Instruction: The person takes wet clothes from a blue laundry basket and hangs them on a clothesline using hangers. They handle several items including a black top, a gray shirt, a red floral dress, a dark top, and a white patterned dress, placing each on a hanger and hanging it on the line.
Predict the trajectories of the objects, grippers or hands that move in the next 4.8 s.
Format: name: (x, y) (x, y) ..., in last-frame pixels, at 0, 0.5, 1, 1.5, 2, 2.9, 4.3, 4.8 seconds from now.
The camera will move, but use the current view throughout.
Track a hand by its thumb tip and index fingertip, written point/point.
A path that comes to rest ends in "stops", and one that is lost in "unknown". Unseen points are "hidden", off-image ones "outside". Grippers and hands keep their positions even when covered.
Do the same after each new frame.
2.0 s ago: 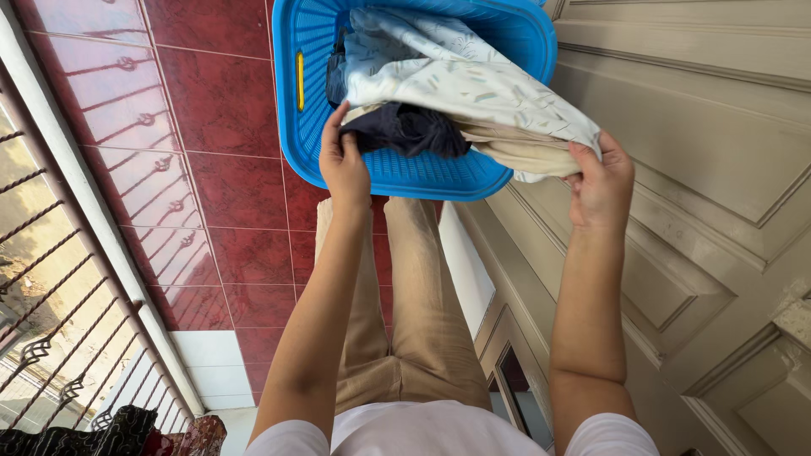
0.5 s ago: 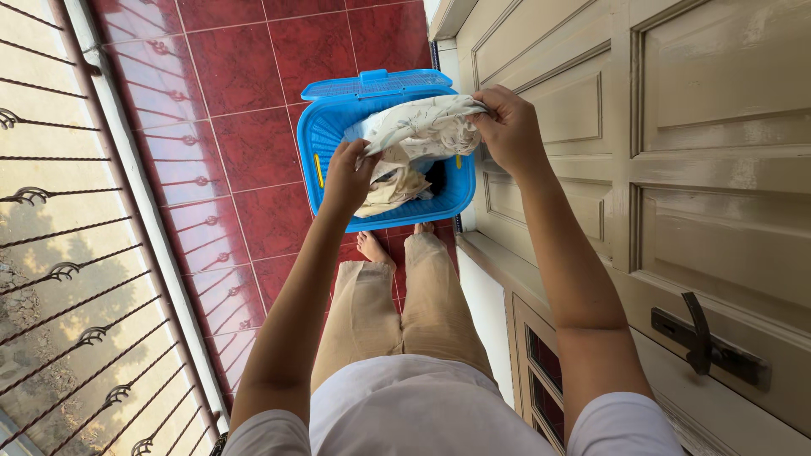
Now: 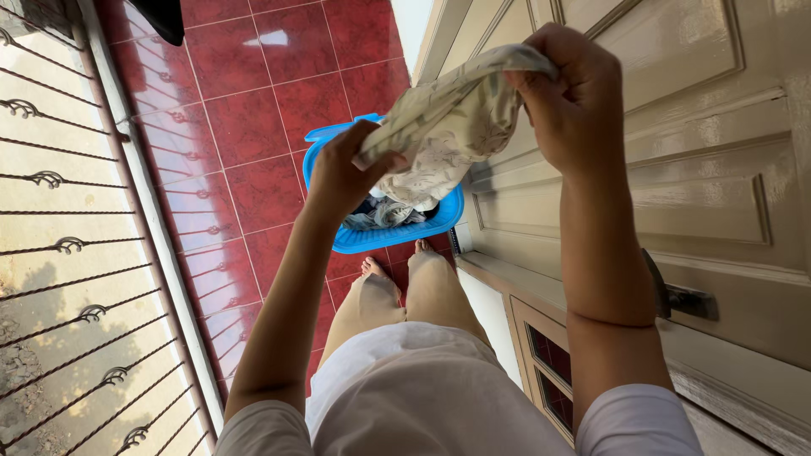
white patterned dress: (444, 133) (401, 163) (422, 200) (434, 194) (442, 147) hidden hidden (436, 97)
left hand: (384, 155)/(373, 141) (331, 113)/(365, 97) (413, 134)/(443, 141) (362, 154)/(370, 152) (392, 58)/(405, 11) unknown
right hand: (515, 61)/(521, 82) (474, 115)/(465, 115) (475, 145)/(470, 130) (556, 56)/(575, 66) (553, 12)/(551, 22) unknown

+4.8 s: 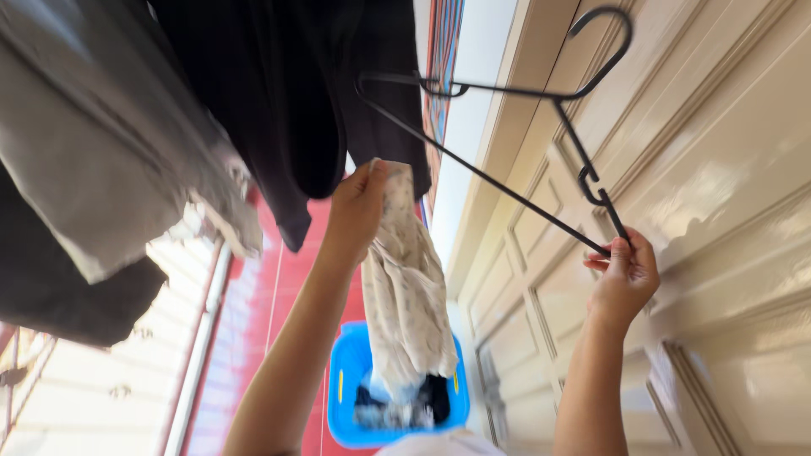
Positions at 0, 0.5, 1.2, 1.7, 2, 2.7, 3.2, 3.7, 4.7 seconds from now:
white patterned dress: (405, 298) (354, 352) (312, 377) (309, 389) (327, 399) outside outside hidden hidden
black plastic hanger: (526, 146) (449, 282) (321, 323) (285, 350) (306, 381) outside outside hidden hidden
left hand: (381, 164)/(397, 182) (326, 267)/(334, 261) (295, 302)/(286, 307) (263, 345)/(257, 348) (287, 391)/(282, 381) outside outside unknown
right hand: (618, 238)/(619, 230) (577, 317)/(576, 313) (360, 376)/(361, 351) (434, 330)/(439, 295) (373, 336)/(372, 333) (287, 390)/(281, 377) outside unknown

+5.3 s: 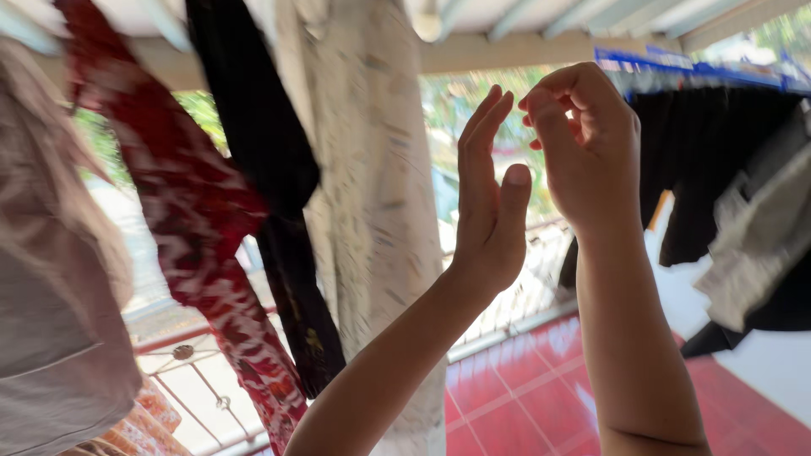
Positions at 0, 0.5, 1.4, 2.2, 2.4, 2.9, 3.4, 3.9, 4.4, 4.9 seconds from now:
left hand: (520, 167)/(503, 108) (648, 378)/(664, 362) outside outside outside outside outside outside outside outside
right hand: (540, 97)/(534, 105) (696, 439)/(690, 431) outside outside outside outside outside outside outside outside

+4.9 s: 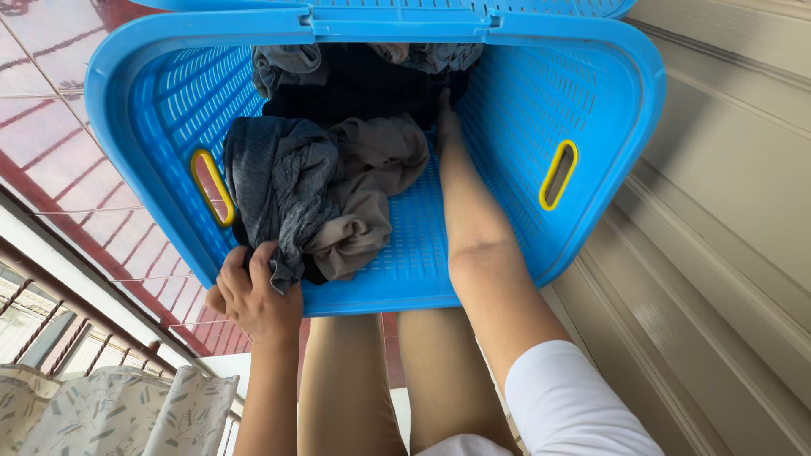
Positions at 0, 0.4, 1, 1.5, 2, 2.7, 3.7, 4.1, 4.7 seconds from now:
dark gray printed shorts: hidden hidden (498, 127) (337, 188) (385, 222) (562, 380) hidden hidden hidden
black garment: (298, 260) (299, 256) (299, 262) (305, 286) (330, 277) (356, 350) (366, 275) stops
blue-gray garment: (281, 184) (277, 179) (265, 192) (228, 256) (254, 250) (279, 277) hidden hidden hidden
purple garment with yellow trim: hidden hidden (563, 72) (359, 136) (415, 167) hidden hidden hidden hidden
left hand: (284, 262)/(271, 246) (294, 263)/(278, 246) (288, 254)/(272, 237) (272, 283)/(248, 277) (273, 271)/(245, 246) (276, 455)/(315, 408) unknown
right hand: (446, 87)/(435, 96) (433, 61)/(410, 61) (529, 113)/(520, 94) (360, 227)/(369, 184) (433, 248)/(454, 213) (628, 427)/(628, 405) unknown

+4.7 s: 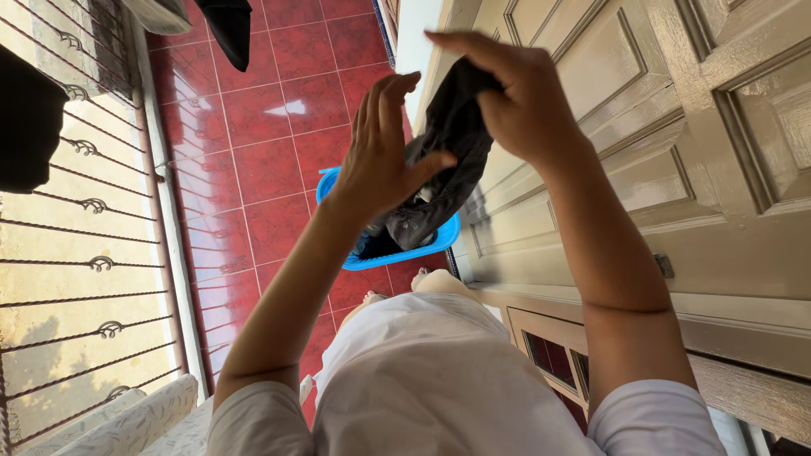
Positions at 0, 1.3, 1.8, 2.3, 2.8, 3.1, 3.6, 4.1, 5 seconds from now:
teal plastic hanger: hidden hidden hidden hidden hidden hidden hidden outside (393, 138)
dark gray printed shorts: (446, 158) (451, 60) outside outside hidden outside outside (416, 131) (383, 206)
left hand: (442, 150)/(405, 93) (244, 40)/(248, 11) outside unknown
right hand: (496, 91)/(442, 46) outside outside unknown

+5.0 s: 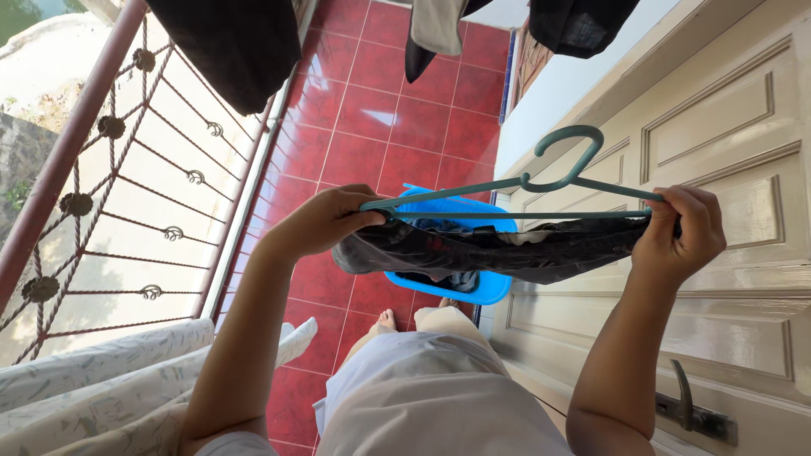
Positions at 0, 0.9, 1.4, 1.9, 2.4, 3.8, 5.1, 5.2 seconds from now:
teal plastic hanger: (526, 199) (422, 204) (417, 195) (419, 199) (378, 189) hidden hidden hidden
dark gray printed shorts: (488, 251) (426, 239) (430, 245) (437, 241) (419, 239) outside hidden hidden
left hand: (380, 219)/(387, 213) (314, 256)/(322, 259) (313, 266)/(327, 270) (282, 304)/(306, 289) (258, 271)/(249, 262) unknown
right hand: (658, 192)/(657, 194) (542, 163)/(545, 164) (544, 165)/(553, 155) (566, 137)/(533, 134) (545, 124)/(528, 139) unknown

